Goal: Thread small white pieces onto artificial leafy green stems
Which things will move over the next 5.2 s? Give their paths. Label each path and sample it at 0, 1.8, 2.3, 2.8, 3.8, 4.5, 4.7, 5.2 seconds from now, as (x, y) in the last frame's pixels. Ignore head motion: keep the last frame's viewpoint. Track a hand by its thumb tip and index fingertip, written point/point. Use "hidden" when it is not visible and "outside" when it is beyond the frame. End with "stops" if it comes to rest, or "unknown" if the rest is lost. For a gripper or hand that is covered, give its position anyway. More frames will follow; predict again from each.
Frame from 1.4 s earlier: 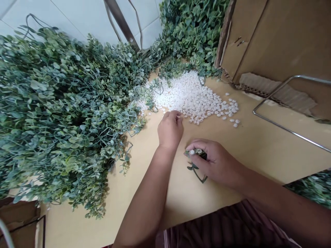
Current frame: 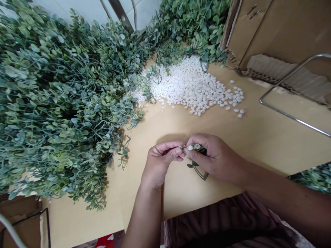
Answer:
green leafy sprig: (124, 152) (124, 152) (124, 152) (128, 158) (183, 147) (188, 145) (196, 143) (200, 143)
small white bud: (181, 147) (190, 149) hidden hidden hidden hidden hidden hidden
left hand: (186, 150)/(182, 145) (192, 151)/(185, 148) (129, 162)/(126, 158) (130, 170)/(133, 168) (172, 150)/(167, 143) (173, 108)/(176, 105) (171, 109)/(174, 109) (167, 118)/(172, 118)

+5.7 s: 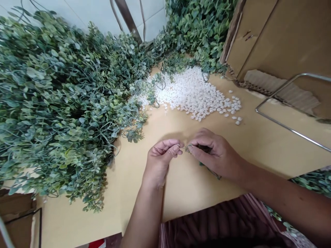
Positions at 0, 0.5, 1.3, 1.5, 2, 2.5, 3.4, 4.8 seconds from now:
green leafy sprig: (202, 149) (202, 149) (202, 150) (202, 150) (200, 151) (200, 148) (205, 145) (187, 129)
small white bud: (180, 145) (182, 146) (184, 147) (184, 148) (184, 149) (183, 144) (197, 125) hidden
left hand: (184, 147)/(179, 143) (187, 149)/(182, 144) (189, 149)/(184, 144) (189, 148)/(184, 144) (188, 147)/(184, 144) (185, 145)/(182, 142) (188, 144)/(185, 138) (186, 145)/(182, 143)
right hand: (190, 148)/(191, 156) (191, 147)/(192, 152) (193, 147)/(197, 154) (192, 148)/(197, 155) (188, 149)/(188, 156) (188, 145)/(187, 150) (195, 131)/(195, 135) (192, 141)/(192, 122)

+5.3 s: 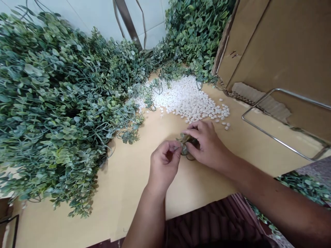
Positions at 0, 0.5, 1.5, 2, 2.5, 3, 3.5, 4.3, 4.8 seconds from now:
green leafy sprig: (187, 145) (183, 145) (197, 146) (199, 147) (197, 151) (194, 154) stops
left hand: (180, 149)/(180, 148) (170, 149)/(169, 148) (176, 125)/(179, 124) (177, 123)/(179, 124) (186, 147)/(183, 141) (184, 146)/(181, 142) (185, 150)/(181, 144) (187, 148)/(182, 145) (185, 147)/(182, 143)
right hand: (188, 141)/(182, 135) (187, 139)/(187, 143) (190, 137)/(192, 138) (192, 134)/(192, 140) (190, 141)/(193, 148) (187, 145)/(190, 152) (189, 148)/(189, 154) (189, 148)/(193, 155) (189, 147)/(190, 154)

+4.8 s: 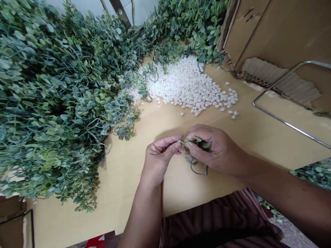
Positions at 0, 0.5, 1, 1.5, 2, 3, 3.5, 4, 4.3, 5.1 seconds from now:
green leafy sprig: (196, 152) (196, 149) (194, 149) (194, 149) (193, 150) (184, 140) (190, 144) (200, 152) (205, 157) (201, 163)
small white bud: (180, 142) (180, 142) (181, 141) (181, 141) (182, 142) (201, 127) hidden hidden hidden hidden
left hand: (184, 144)/(181, 138) (184, 144)/(181, 139) (184, 142)/(181, 139) (186, 143)/(182, 139) (186, 142)/(183, 141) (185, 143)/(185, 144) (194, 147)/(195, 158) (181, 118)/(187, 113) (178, 115)/(181, 113) (180, 146)/(177, 140)
right hand: (189, 143)/(191, 150) (187, 140)/(190, 148) (189, 140)/(193, 147) (189, 140)/(193, 147) (188, 140)/(188, 148) (200, 133)/(199, 136) (186, 141)/(186, 145) (192, 139)/(191, 145) (187, 138)/(194, 148) (182, 151)/(182, 152)

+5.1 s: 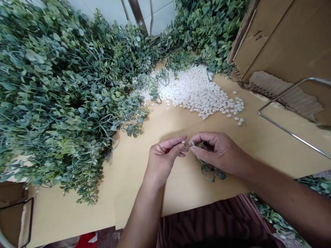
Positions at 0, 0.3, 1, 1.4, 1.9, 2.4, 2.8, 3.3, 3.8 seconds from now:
green leafy sprig: (207, 162) (209, 161) (204, 158) stops
left hand: (188, 145)/(186, 139) (190, 145)/(187, 141) (189, 145)/(186, 142) (190, 146)/(187, 141) (190, 145)/(186, 142) (193, 146)/(187, 143) stops
right hand: (190, 149)/(189, 152) (191, 147)/(191, 152) (193, 146)/(196, 151) (193, 146)/(198, 152) (195, 147)/(198, 152) (196, 148)/(200, 153) stops

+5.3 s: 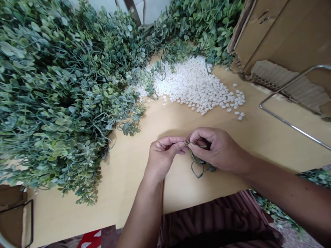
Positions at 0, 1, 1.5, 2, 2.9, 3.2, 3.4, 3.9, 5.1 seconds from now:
green leafy sprig: (129, 127) (129, 127) (130, 125) (129, 135) (200, 140) (192, 144) (191, 142) (190, 137) (186, 143)
left hand: (189, 142)/(186, 141) (171, 143)/(175, 141) (131, 133)/(135, 128) (116, 125)/(118, 130) (165, 116)/(166, 113) (172, 101)/(174, 99) (169, 100)/(171, 102) (166, 105)/(169, 107) (182, 137)/(180, 134)

